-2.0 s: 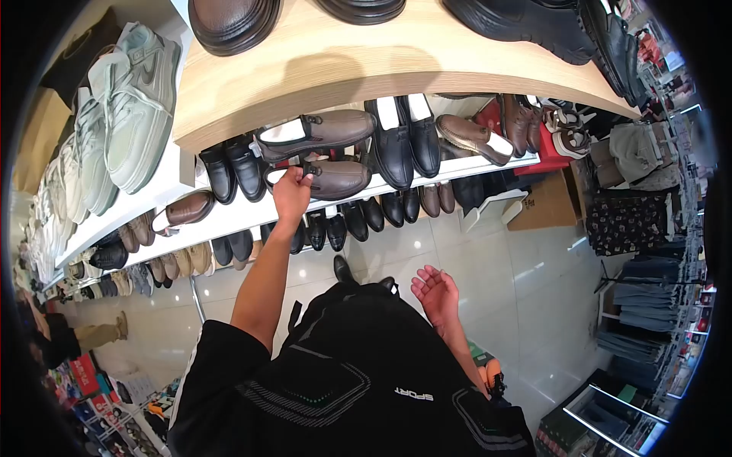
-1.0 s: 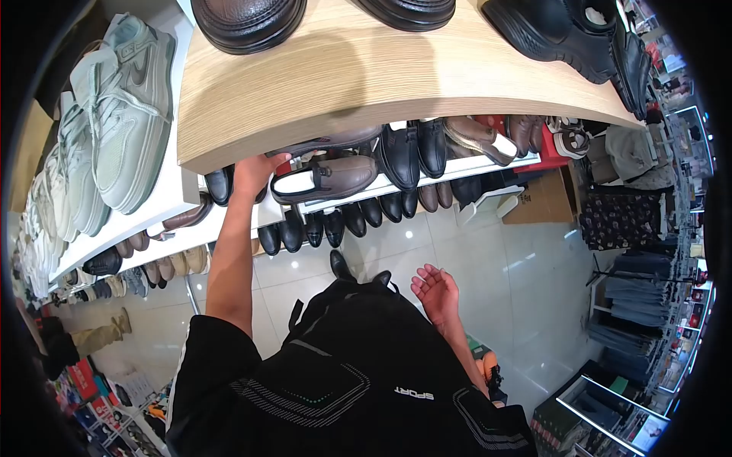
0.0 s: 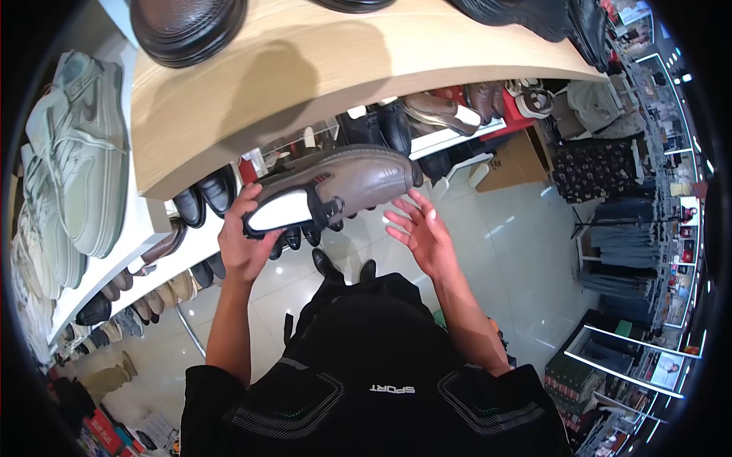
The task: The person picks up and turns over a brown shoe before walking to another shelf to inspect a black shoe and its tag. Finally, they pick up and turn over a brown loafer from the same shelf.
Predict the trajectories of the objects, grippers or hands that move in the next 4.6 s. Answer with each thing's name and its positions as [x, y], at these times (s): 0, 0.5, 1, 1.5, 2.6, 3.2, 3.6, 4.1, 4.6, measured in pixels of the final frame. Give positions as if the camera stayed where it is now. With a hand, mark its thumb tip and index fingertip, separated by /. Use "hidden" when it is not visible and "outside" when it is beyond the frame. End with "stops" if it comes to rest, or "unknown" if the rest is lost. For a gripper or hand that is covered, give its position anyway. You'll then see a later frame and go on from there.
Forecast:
brown slip-on shoe with tag: [334, 189] [402, 227] [488, 268] [492, 286] [486, 278] [498, 278] [487, 300] [473, 293] [477, 290]
left hand: [283, 227]/[253, 205] [360, 277]/[308, 233] [434, 280]/[428, 249] [471, 314]/[454, 266] [466, 311]/[445, 279] [478, 315]/[453, 285] [440, 309]/[431, 282] [465, 330]/[433, 300] [471, 330]/[426, 292]
right hand: [429, 206]/[406, 200] [471, 226]/[458, 208] [540, 284]/[531, 244] [538, 275]/[523, 256] [520, 270]/[521, 247] [526, 281]/[538, 258] [527, 309]/[532, 310] [517, 277]/[506, 249] [524, 270]/[514, 249]

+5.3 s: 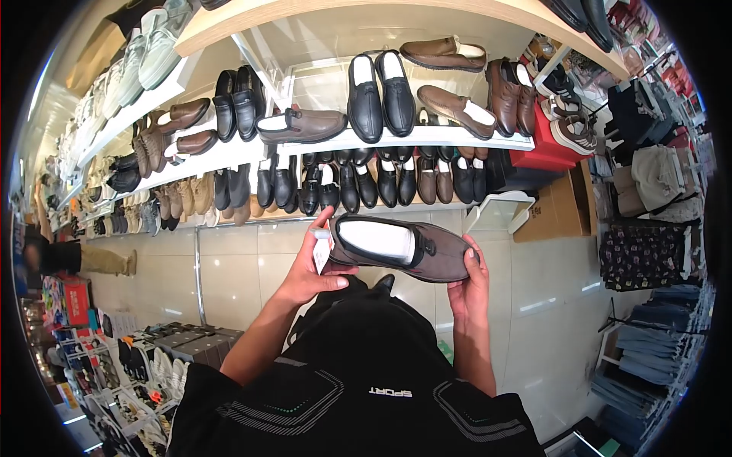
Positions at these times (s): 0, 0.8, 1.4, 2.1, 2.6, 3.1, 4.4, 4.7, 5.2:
brown slip-on shoe with tag: [400, 248] [330, 160] [300, 82] hidden hidden hidden [303, 82] stops
brown slip-on shoe: [302, 126] [302, 126] [302, 126] [302, 126] [302, 126] [301, 128] [387, 214] [375, 222] [327, 184]
left hand: [348, 281]/[328, 210] [285, 185]/[268, 146] [269, 97]/[260, 87] [268, 105]/[266, 101] [269, 117]/[267, 112] [271, 137]/[267, 117] [333, 208]/[325, 159] [327, 236]/[302, 163] [286, 197]/[245, 133]
right hand: [471, 250]/[464, 235] [389, 164]/[399, 149] [337, 70]/[350, 61] [338, 86]/[342, 77] [330, 101]/[335, 89] [355, 192]/[364, 181] [446, 239]/[454, 224] [432, 254]/[446, 228] [405, 183]/[407, 173]

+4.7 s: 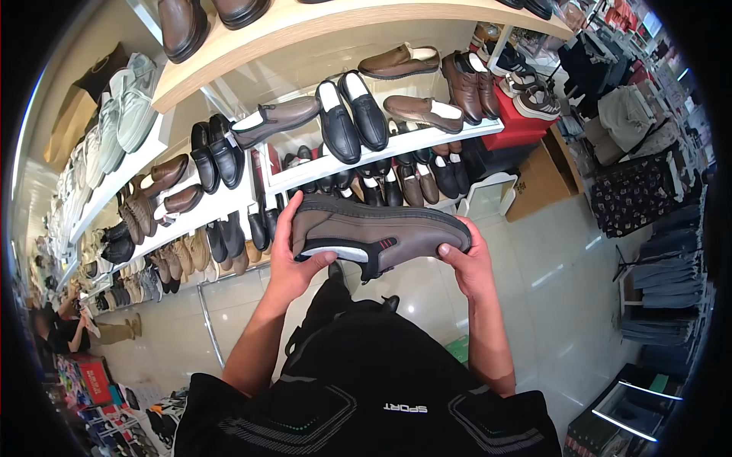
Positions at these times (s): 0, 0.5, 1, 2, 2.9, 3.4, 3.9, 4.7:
brown slip-on shoe: [380, 233] [324, 208] [277, 179] [295, 167] [291, 169] [291, 170] [312, 197] [279, 170]
left hand: [340, 255]/[301, 193] [291, 229]/[240, 176] [224, 198]/[219, 160] [259, 193]/[224, 151] [253, 197]/[217, 156] [252, 194]/[220, 152] [268, 221]/[248, 174] [254, 184]/[246, 174]
right hand: [440, 247]/[446, 220] [399, 189]/[398, 180] [320, 188]/[328, 176] [344, 160]/[358, 131] [332, 187]/[331, 150] [321, 192]/[326, 152] [362, 163]/[364, 175] [342, 198]/[342, 197]

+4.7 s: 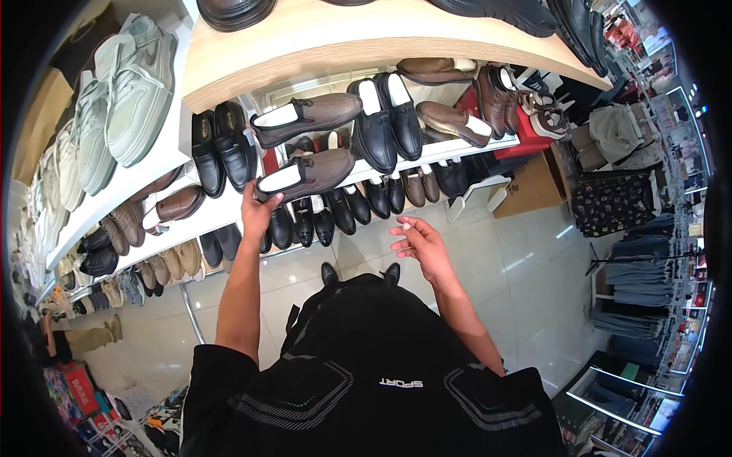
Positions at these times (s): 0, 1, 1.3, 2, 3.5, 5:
left hand: [280, 193]/[268, 179] [282, 145]/[271, 117] [284, 141]/[285, 109] [275, 132]/[277, 105] [400, 153]/[362, 133] [403, 140]/[358, 128]
right hand: [406, 224]/[398, 219] [401, 239]/[394, 235] [406, 241]/[398, 237] [411, 244]/[403, 241] [505, 205]/[495, 205] [488, 213]/[477, 214]

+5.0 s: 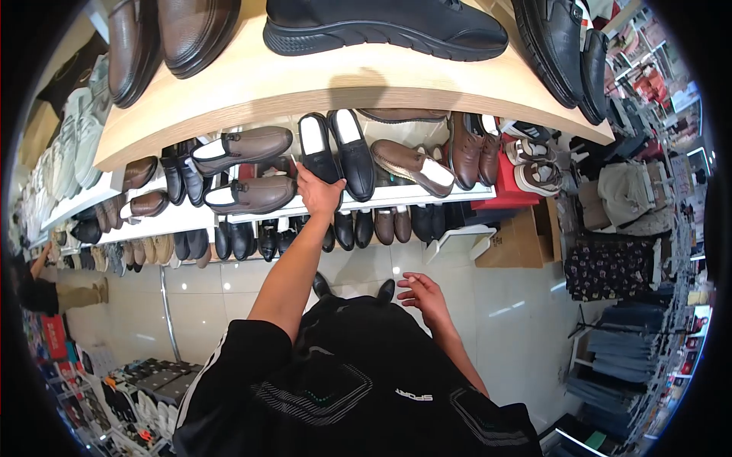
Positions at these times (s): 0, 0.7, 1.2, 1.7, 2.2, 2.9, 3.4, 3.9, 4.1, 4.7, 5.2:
black leather loafer: [319, 151] [318, 163] [318, 163] [319, 158] [324, 160] [418, 208] [478, 231] [489, 253] [489, 255] [495, 260] [490, 247]
left hand: [341, 181]/[295, 165] [318, 224]/[279, 209] [320, 213]/[285, 193] [342, 188]/[299, 178] [339, 182]/[306, 173] [414, 253]/[391, 208] [455, 271]/[442, 241] [450, 289]/[444, 256] [443, 288]/[436, 257] [447, 289]/[445, 261] [457, 276]/[447, 238]
right hand: [412, 278]/[404, 275] [419, 260]/[411, 259] [370, 257]/[364, 257] [412, 268]/[404, 265] [427, 258]/[417, 257] [458, 234]/[444, 221] [499, 228]/[485, 211] [532, 220]/[507, 212] [532, 223]/[510, 216] [545, 233]/[526, 220] [546, 224]/[514, 207]

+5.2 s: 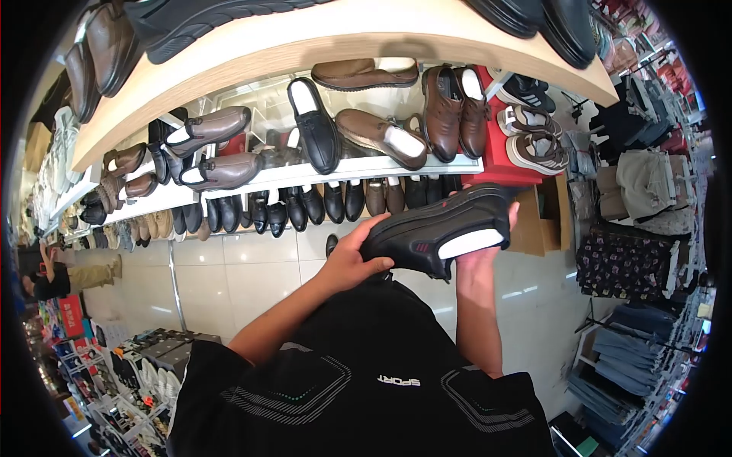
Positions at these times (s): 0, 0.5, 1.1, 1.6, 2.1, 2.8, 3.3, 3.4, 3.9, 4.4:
black leather loafer: [437, 231] [296, 178] [273, 142] [275, 139] [272, 134] [278, 151] [275, 164] [283, 169] [324, 191] [361, 200]
black leather loafer: [315, 126] [315, 126] [315, 126] [315, 126] [315, 126] [316, 151] [324, 191] [329, 196] [364, 211] [395, 228]
left hand: [394, 262]/[388, 216] [285, 214]/[292, 200] [268, 159]/[277, 157] [282, 159]/[262, 158] [295, 164]/[256, 149] [280, 135]/[274, 119] [294, 175]/[292, 166] [300, 179]/[298, 170] [309, 132]/[311, 134] [292, 81]/[300, 79]
right hand: [523, 207]/[478, 182] [347, 164]/[340, 156] [388, 213]/[380, 206] [390, 214]/[380, 209] [344, 192]/[350, 176] [301, 131]/[301, 117] [312, 180]/[299, 158] [316, 185]/[305, 163] [353, 204]/[353, 197] [385, 221]/[387, 215]

